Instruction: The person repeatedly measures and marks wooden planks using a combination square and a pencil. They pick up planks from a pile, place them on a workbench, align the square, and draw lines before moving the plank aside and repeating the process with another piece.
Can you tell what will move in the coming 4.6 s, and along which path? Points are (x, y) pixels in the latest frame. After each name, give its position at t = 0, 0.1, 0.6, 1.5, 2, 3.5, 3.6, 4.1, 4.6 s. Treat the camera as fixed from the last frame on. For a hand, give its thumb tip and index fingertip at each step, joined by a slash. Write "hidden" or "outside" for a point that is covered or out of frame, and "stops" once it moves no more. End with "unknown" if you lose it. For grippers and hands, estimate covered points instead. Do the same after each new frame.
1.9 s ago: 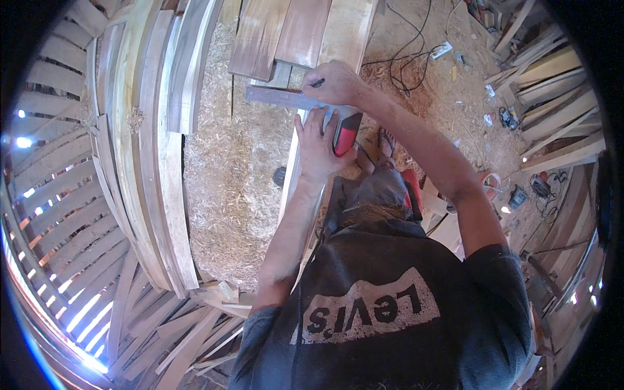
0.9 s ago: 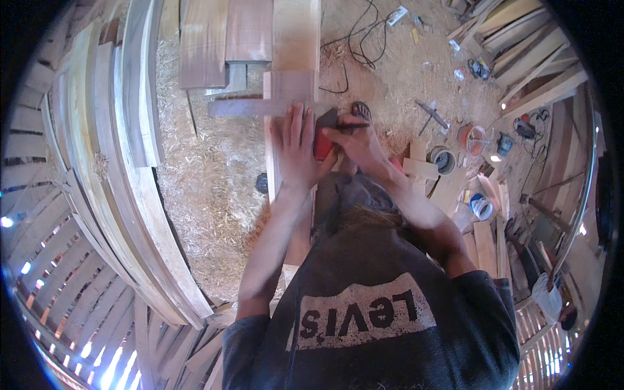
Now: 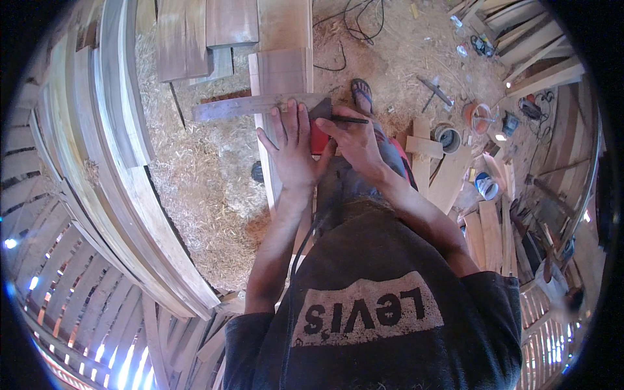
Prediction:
metal try square with red handle: (278, 107) (277, 107) (270, 105) (274, 120) (278, 111) (277, 110) (277, 110) (270, 106) (277, 102)
black marking pen: (348, 119) (349, 119) (308, 87) (343, 134) (341, 125) (346, 124) (364, 117) (293, 81) (240, 79)
left hand: (330, 142)/(298, 106) (332, 142)/(300, 106) (335, 138)/(302, 105) (331, 153)/(300, 118) (329, 145)/(298, 110) (333, 144)/(300, 111) (333, 143)/(300, 110) (337, 144)/(303, 109) (339, 142)/(307, 107)
right hand: (319, 122)/(322, 119) (320, 123)/(323, 119) (288, 85)/(283, 80) (321, 140)/(321, 133) (319, 129)/(322, 121) (327, 127)/(327, 121) (347, 109)/(342, 107) (284, 89)/(284, 85) (233, 91)/(239, 86)

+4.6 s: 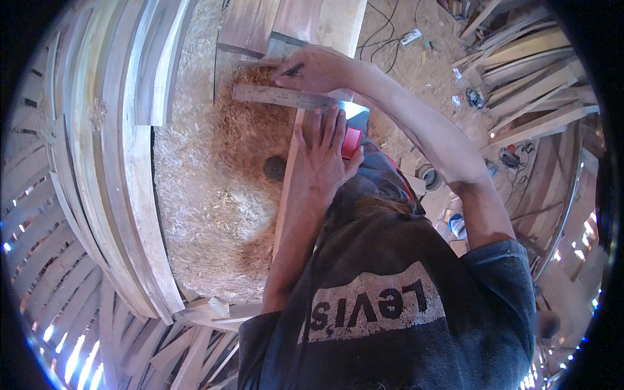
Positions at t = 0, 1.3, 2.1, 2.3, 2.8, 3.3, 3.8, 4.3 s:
metal try square with red handle: (312, 102) (291, 218) (298, 225) (304, 226) (303, 225) (304, 225) (301, 225) (295, 223)
black marking pen: (292, 70) (266, 138) (275, 248) (280, 243) (278, 242) (280, 245) (278, 246) (270, 245)
left hand: (358, 150)/(339, 113) (325, 219)/(326, 216) (317, 217)/(320, 214) stops
right hand: (284, 78)/(285, 77) (247, 148)/(258, 147) (293, 247)/(291, 247) (298, 243)/(297, 241) (298, 242)/(295, 239) (299, 244)/(296, 240) (294, 245)/(290, 242) (284, 243)/(280, 240)

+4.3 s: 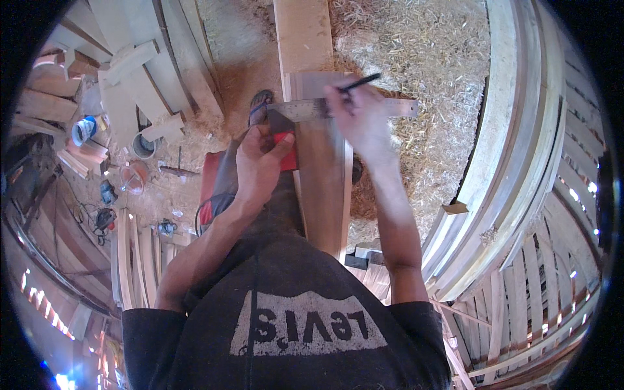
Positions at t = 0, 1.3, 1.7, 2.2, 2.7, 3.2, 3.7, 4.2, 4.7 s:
metal try square with red handle: (314, 110) (315, 133) (305, 133) (306, 131) (358, 128) (322, 146) (316, 136) (305, 136) (314, 134)
black marking pen: (355, 84) (374, 118) (345, 125) (344, 115) (311, 121) (420, 118) (378, 121) (347, 127) (360, 121)
left hand: (288, 136)/(281, 132) (294, 159)/(287, 156) (294, 157)/(287, 152) (294, 156)/(287, 152) (291, 155)/(284, 151) (293, 169)/(286, 164) (295, 161)/(289, 158) stops
right hand: (331, 91)/(338, 90) (341, 110)/(346, 105) (310, 127)/(313, 119) (318, 121)/(322, 117) (294, 123)/(302, 119) (385, 105)/(391, 105) (342, 116)/(349, 107) (309, 131)/(315, 123) (327, 124)/(332, 123)

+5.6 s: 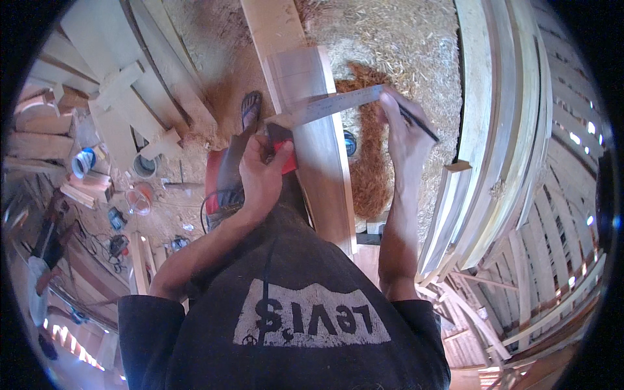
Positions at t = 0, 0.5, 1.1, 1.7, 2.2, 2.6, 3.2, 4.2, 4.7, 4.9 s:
metal try square with red handle: (314, 112) (404, 297) (310, 329) (283, 335) (337, 310) (365, 272) (333, 213) (338, 239) (343, 272) (342, 304)
black marking pen: (413, 119) (379, 296) (295, 322) (271, 324) (315, 307) (340, 266) hidden hidden hidden (319, 296)
reddish-brown wooden plank: (319, 161) (318, 173) (342, 253) (440, 216) (446, 220) stops
pale wooden plank: hidden hidden hidden hidden (543, 38) (543, 38) hidden hidden (525, 347) (380, 295)
left hand: (289, 146)/(282, 138) (312, 210)/(360, 199) (319, 250)/(364, 260) (433, 227)/(449, 239) (356, 187)/(361, 178) (214, 10)/(217, 11) unknown
right hand: (382, 105)/(386, 98) (366, 278)/(380, 281) (304, 312)/(305, 315) (279, 316)/(279, 318) (320, 295)/(324, 296) (350, 248)/(355, 249) (301, 185)/(309, 191) (313, 215)/(313, 211) (316, 252)/(340, 252) (324, 280)/(344, 284)

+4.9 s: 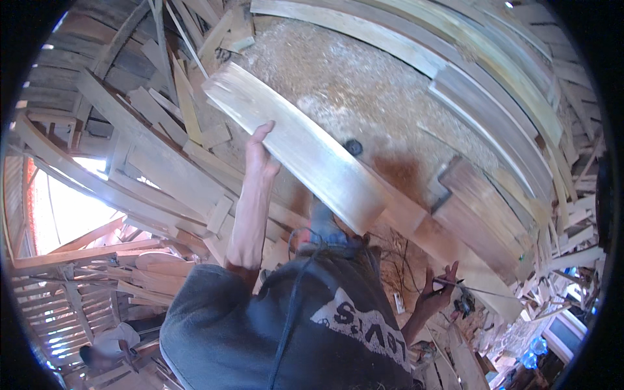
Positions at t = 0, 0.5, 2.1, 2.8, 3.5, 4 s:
metal try square with red handle: (466, 288) (453, 327) (378, 326) (430, 348) (484, 295) (459, 168)
black marking pen: (436, 292) (427, 327) hidden hidden hidden (471, 198)
reddish-brown wooden plank: (497, 127) (497, 127) (495, 129) (495, 134) (442, 77) (370, 144)
pale wooden plank: (297, 146) (367, 193) (347, 194) stops
left hand: (272, 126)/(277, 120) (367, 167)/(343, 166) (502, 150)/(519, 129) (498, 157)/(522, 137) (467, 64)/(460, 58) (339, 116)/(364, 123)
right hand: (429, 270)/(454, 264) (431, 306)/(452, 307) (364, 290)/(369, 300) (413, 312)/(414, 317) (461, 269)/(471, 275) (449, 213)/(459, 184)

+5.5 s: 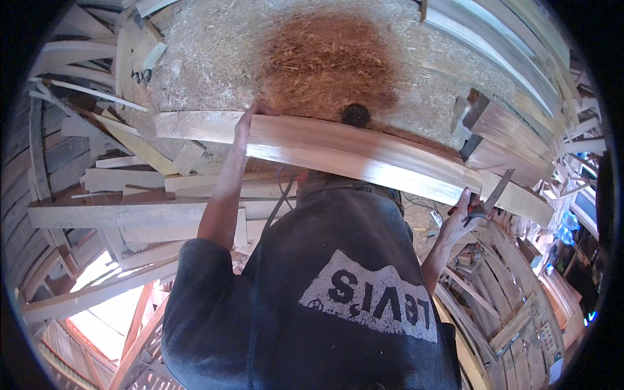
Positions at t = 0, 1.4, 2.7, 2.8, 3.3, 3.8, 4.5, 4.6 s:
metal try square with red handle: (492, 197) (492, 212) (442, 185) (442, 176) (444, 163) stops
black marking pen: (470, 216) hidden (425, 241) (424, 234) (421, 227) (422, 229) (434, 241) (448, 255)
reddish-brown wooden plank: (361, 141) (361, 144) (397, 151) stops
pale wooden plank: (356, 166) (357, 166) (396, 175) stops
left hand: (250, 101)/(268, 113) (232, 94)/(247, 89) (252, 130)/(234, 102) (353, 162)/(364, 117) (404, 212)/(437, 189) stops
right hand: (467, 191)/(468, 197) (474, 213)/(477, 206) (429, 220)/(424, 203) (428, 209)/(422, 194) (425, 201)/(421, 192) (427, 202)/(421, 194) (442, 226)/(435, 217) (456, 235)/(455, 226)

